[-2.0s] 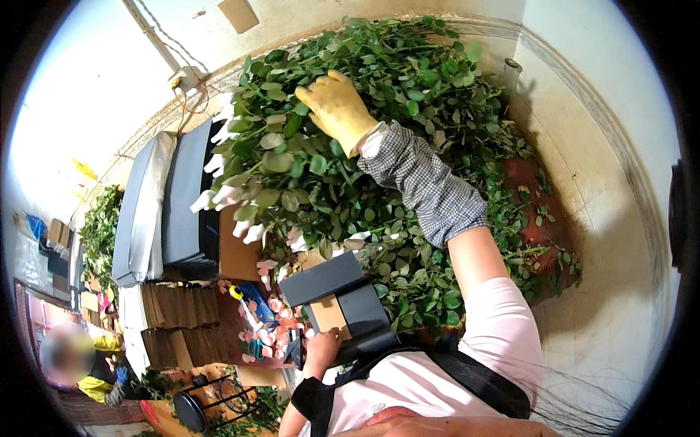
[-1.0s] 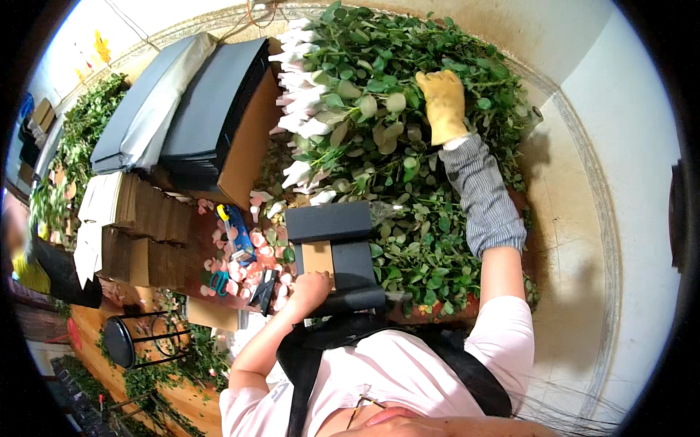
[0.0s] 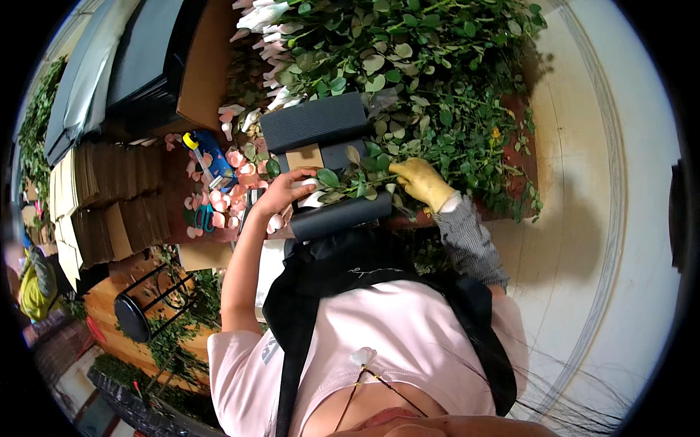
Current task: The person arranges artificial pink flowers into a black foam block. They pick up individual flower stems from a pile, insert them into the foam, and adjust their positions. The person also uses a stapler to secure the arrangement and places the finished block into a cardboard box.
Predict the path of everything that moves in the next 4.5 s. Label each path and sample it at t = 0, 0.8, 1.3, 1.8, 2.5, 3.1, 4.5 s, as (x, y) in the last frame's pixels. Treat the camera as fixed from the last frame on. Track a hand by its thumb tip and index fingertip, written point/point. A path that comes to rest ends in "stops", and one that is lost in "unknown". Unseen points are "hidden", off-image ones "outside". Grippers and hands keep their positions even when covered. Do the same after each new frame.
small bunch of leafy pink roses: hidden (396, 10) (396, 19) outside (412, 161) (393, 146) (407, 133)
left hand: (315, 188)/(317, 177) (317, 199)/(321, 190) (313, 192)/(314, 177) (317, 191)/(315, 181) (313, 191)/(315, 180) (320, 191)/(317, 184) (313, 193)/(304, 170)
right hand: (403, 183)/(392, 168) (394, 177)/(393, 179) (396, 25)/(376, 12) (430, 10)/outside (429, 156)/(428, 152) (422, 145)/(415, 135) (424, 139)/(420, 125)

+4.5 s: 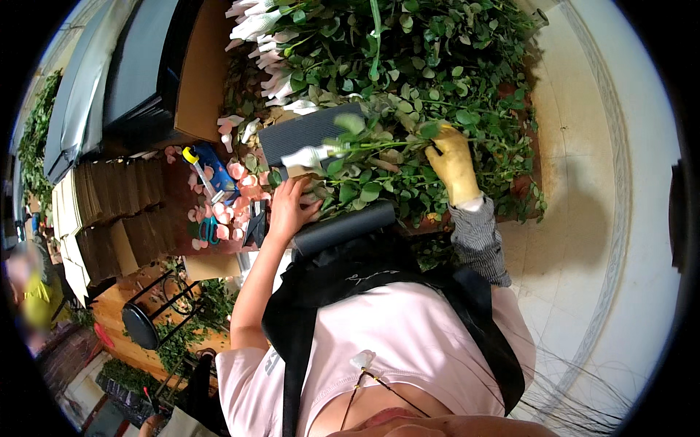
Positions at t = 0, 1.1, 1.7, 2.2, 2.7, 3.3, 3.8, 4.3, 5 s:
small bunch of leafy pink roses: (410, 142) (397, 149) (395, 160) (390, 159) (390, 159) (390, 155) (391, 152) (394, 150) (395, 146)
white mesh bud sleeve: hidden hidden hidden (309, 200) (296, 204) hidden hidden hidden hidden
white mesh bud sleeve: hidden hidden hidden (305, 183) (305, 183) (262, 197) hidden hidden hidden
white mesh bud sleeve: hidden hidden hidden (301, 164) (301, 164) (301, 164) (301, 164) (307, 166) (267, 215)
left hand: (317, 203)/(307, 180) (317, 199)/(309, 172) (317, 200)/(309, 176) (285, 202)/(281, 191) (276, 202)/(286, 204) (260, 196)/(265, 201) (276, 187)/(278, 193) (295, 175)/(294, 170) (266, 219)/(262, 220)
right hand: (428, 147)/(423, 133) (438, 154)/(422, 135) (399, 163)/(396, 147) (389, 169)/(383, 140) (345, 206)/(351, 199) (336, 197)/(342, 189) (339, 183)/(338, 176) (338, 164)/(338, 164) (334, 163)/(338, 157)

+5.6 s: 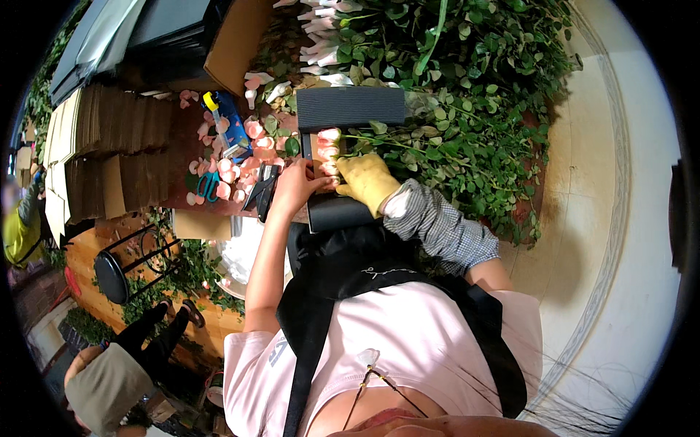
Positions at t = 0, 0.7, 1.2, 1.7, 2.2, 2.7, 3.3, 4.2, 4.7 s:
left hand: (327, 179)/(311, 169) (310, 182)/(309, 173) (328, 190)/(327, 174) (326, 169)/(318, 156) (332, 158)/(320, 146) (307, 155)/(308, 149) (314, 155)/(318, 159) (122, 161)/(109, 164) (132, 196)/(108, 199)
right hand: (341, 189)/(348, 170) (339, 194)/(342, 176) (341, 164)/(346, 159) (345, 163)/(340, 147) (345, 149)/(341, 132) (337, 155)/(335, 138) (377, 234)/(368, 224) (351, 169)/(337, 137) (353, 169)/(339, 137)

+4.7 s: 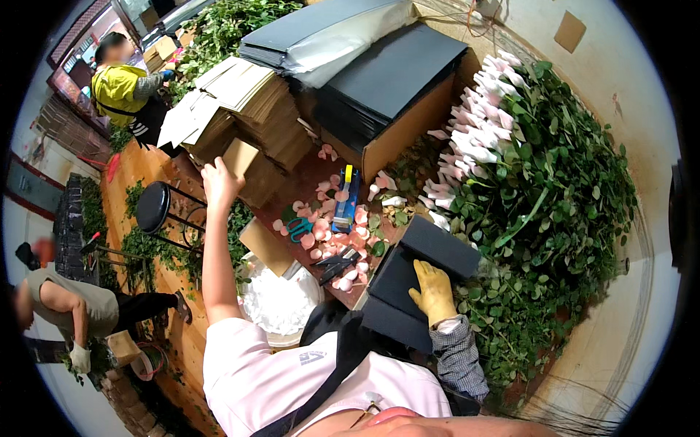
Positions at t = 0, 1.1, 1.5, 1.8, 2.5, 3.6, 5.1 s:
black corrugated paper sheet: (416, 286) (438, 283) (432, 283) (429, 281) (425, 286) stops
small brown cardboard piece: (240, 157) (422, 283) (415, 280) (416, 279) (418, 272) stops
leafy pink rose: hidden hidden hidden (506, 279) (472, 329) hidden hidden
left hand: (242, 182)/(222, 164) (382, 308)/(392, 292) (380, 307)/(387, 296) (384, 307)/(391, 295) (399, 266)/(397, 276) (400, 280)/(400, 274) (380, 291)/(390, 281)
right hand: (413, 291)/(418, 262) (413, 284)/(417, 269) (460, 318)/(468, 315) (501, 277)/(504, 274) (469, 324)/(469, 316) (493, 286)/(495, 279) (488, 309)/(500, 288)

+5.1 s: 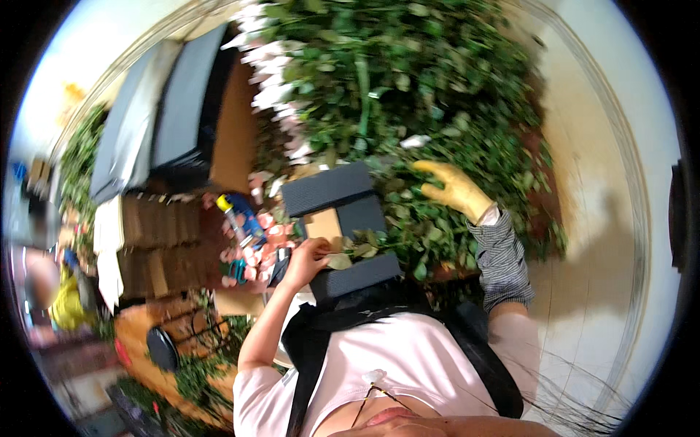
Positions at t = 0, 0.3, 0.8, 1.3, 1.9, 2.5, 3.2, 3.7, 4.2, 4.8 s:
leafy pink rose: hidden (412, 141) (404, 231) (409, 234) (409, 234) hidden hidden hidden hidden hidden
leafy pink rose: hidden hidden hidden hidden (422, 186) (402, 226) (402, 226) (402, 226) (402, 226) hidden
leafy rose with white sleeve: hidden hidden hidden hidden hidden (482, 131) (441, 135) (455, 148) stops
leafy pink rose: hidden hidden hidden hidden hidden hidden hidden hidden (368, 6) (426, 212)
left hand: (327, 260)/(326, 246) (331, 260)/(333, 251) (325, 263)/(324, 253) (320, 261)/(327, 242) (324, 257)/(323, 242) (323, 256)/(323, 239) (319, 256)/(321, 228) stops
right hand: (423, 195)/(418, 168) (431, 147)/(428, 133) (419, 225)/(416, 226) (414, 187)/(412, 168) (449, 186)/(445, 187) (412, 198)/(404, 176) (428, 140)/(423, 131) (394, 92)/(389, 75) (348, 9)/(336, 2) (433, 214)/(427, 207)

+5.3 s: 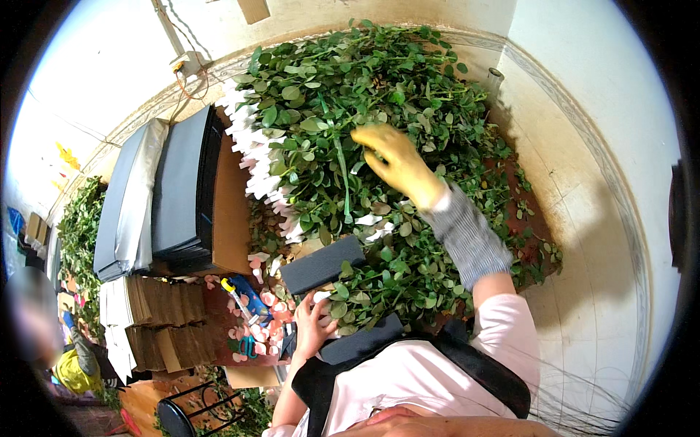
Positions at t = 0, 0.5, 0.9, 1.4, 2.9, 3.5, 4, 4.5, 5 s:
leafy pink rose: hidden (341, 178) (400, 264) (399, 272) (400, 261) stops
white mesh bud sleeve: hidden hidden hidden hidden (326, 303) (329, 304) (305, 340) hidden hidden
white mesh bud sleeve: hidden hidden hidden hidden (317, 297) (317, 297) (317, 297) (282, 309) hidden
white mesh bud sleeve: hidden (249, 268) (312, 296) (313, 289) (321, 287) (321, 287) (321, 287) (321, 287) (303, 295)
left hand: (335, 322)/(325, 301) (334, 321)/(322, 299) (338, 320)/(330, 301) (325, 316)/(317, 300) (315, 317)/(310, 323) (311, 309)/(307, 311) (299, 315)/(296, 316) (276, 312)/(279, 309) (292, 308)/(291, 310)
right hand: (368, 159)/(356, 135) (348, 168)/(341, 169) (417, 259)/(408, 255) (409, 276)/(408, 263) (352, 314)/(354, 305) (348, 302)/(352, 292) (345, 294)/(348, 287) (351, 283)/(355, 285) (344, 279)/(343, 273)

